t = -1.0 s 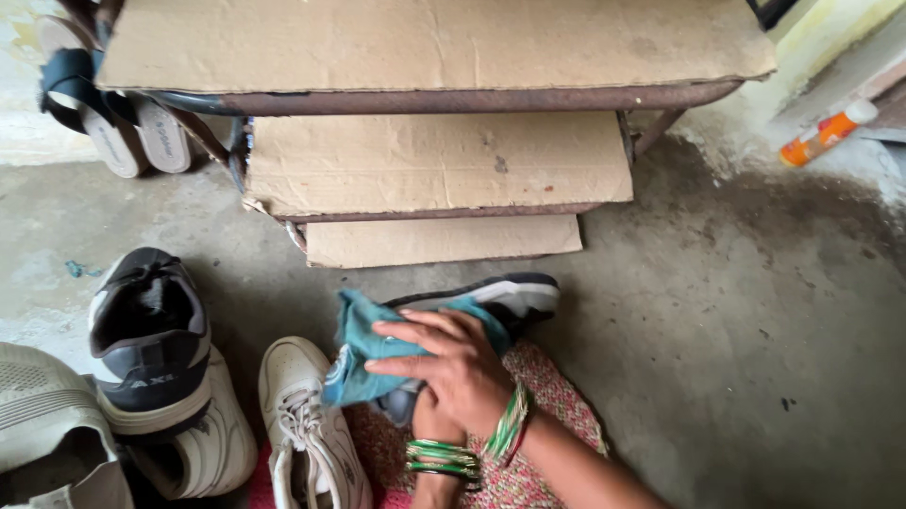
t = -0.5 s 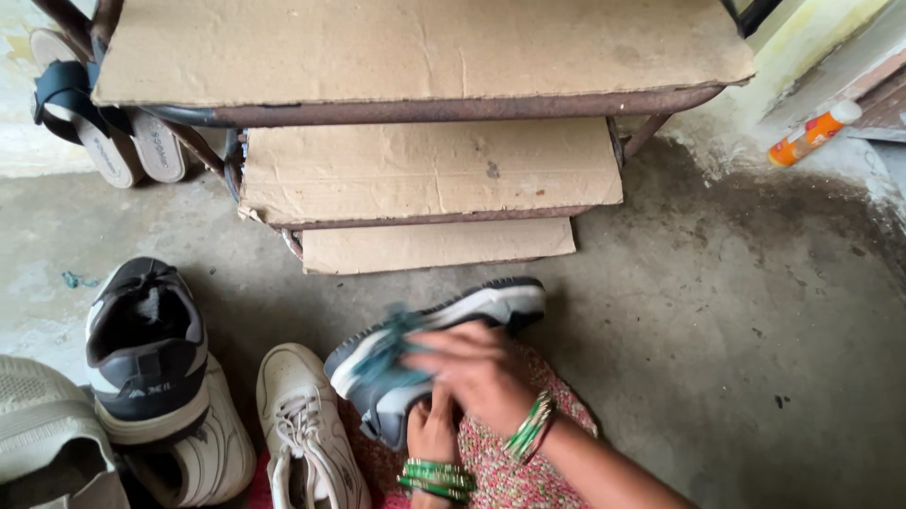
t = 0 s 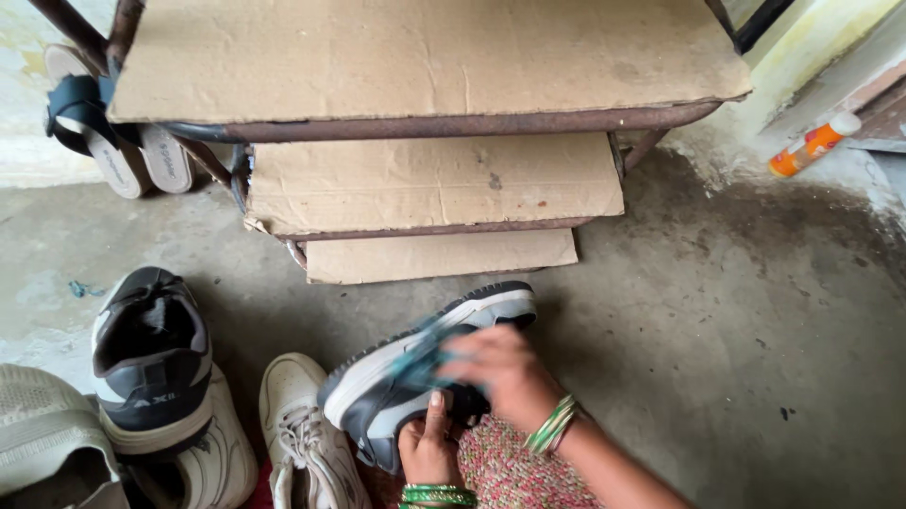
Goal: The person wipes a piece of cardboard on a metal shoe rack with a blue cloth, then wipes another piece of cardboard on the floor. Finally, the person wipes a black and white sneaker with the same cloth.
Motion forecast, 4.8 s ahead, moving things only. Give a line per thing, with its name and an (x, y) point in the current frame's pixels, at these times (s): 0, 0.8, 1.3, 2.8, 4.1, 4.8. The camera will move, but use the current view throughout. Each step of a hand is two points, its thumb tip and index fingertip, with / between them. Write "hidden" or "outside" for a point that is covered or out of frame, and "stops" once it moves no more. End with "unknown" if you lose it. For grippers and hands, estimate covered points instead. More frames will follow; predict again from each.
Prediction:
black and white sneaker: (422, 365) (423, 362) (442, 347) (433, 346) (434, 352) (440, 350)
blue cloth: (432, 353) (428, 334) (369, 380) (417, 327) (427, 341) (517, 290)
left hand: (435, 394)/(447, 401) (426, 387)/(432, 389) (440, 387)/(442, 393) (445, 361)/(447, 365) (436, 374)/(429, 372) (439, 365)/(436, 365)
right hand: (484, 362)/(450, 365) (487, 351)/(460, 330) (429, 370)/(391, 378) (478, 346)/(449, 336) (482, 341)/(444, 339) (549, 298)/(520, 285)

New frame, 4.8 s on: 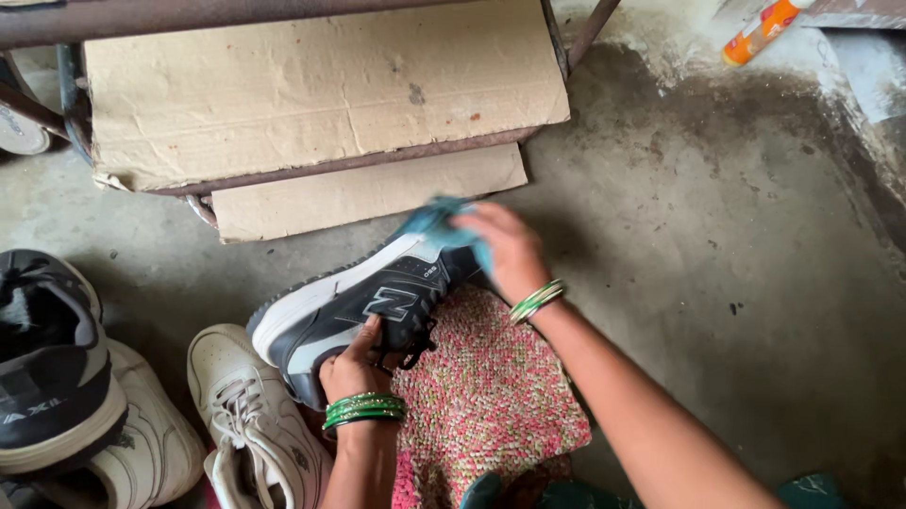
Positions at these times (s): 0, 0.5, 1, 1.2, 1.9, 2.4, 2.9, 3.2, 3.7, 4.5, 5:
black and white sneaker: (371, 301) (365, 305) (375, 294) (372, 303) (362, 293) (385, 308) (386, 288) (383, 310) (371, 308) (398, 318) (387, 313)
blue cloth: (450, 226) (389, 249) (290, 315) (392, 260) (419, 224) (382, 226) (447, 173) (379, 280) (402, 243) (372, 294) (409, 294)
left hand: (370, 317)/(369, 318) (372, 316)/(368, 314) (370, 331)/(371, 329) (370, 323)/(368, 326) (366, 309)/(367, 310) (409, 334)/(422, 347) (384, 307)/(390, 305) (379, 309)/(385, 306) (368, 308)/(373, 307) (369, 311)/(384, 323) (345, 308)/(363, 320)
right hand: (487, 232)/(453, 219) (440, 253)/(415, 235) (367, 304)/(312, 309) (458, 265)/(413, 264) (465, 243)/(439, 223) (422, 244)/(403, 223) (459, 221)/(447, 192) (429, 285)/(396, 273) (445, 276)/(415, 248) (407, 316)/(396, 280) (439, 286)/(418, 275)

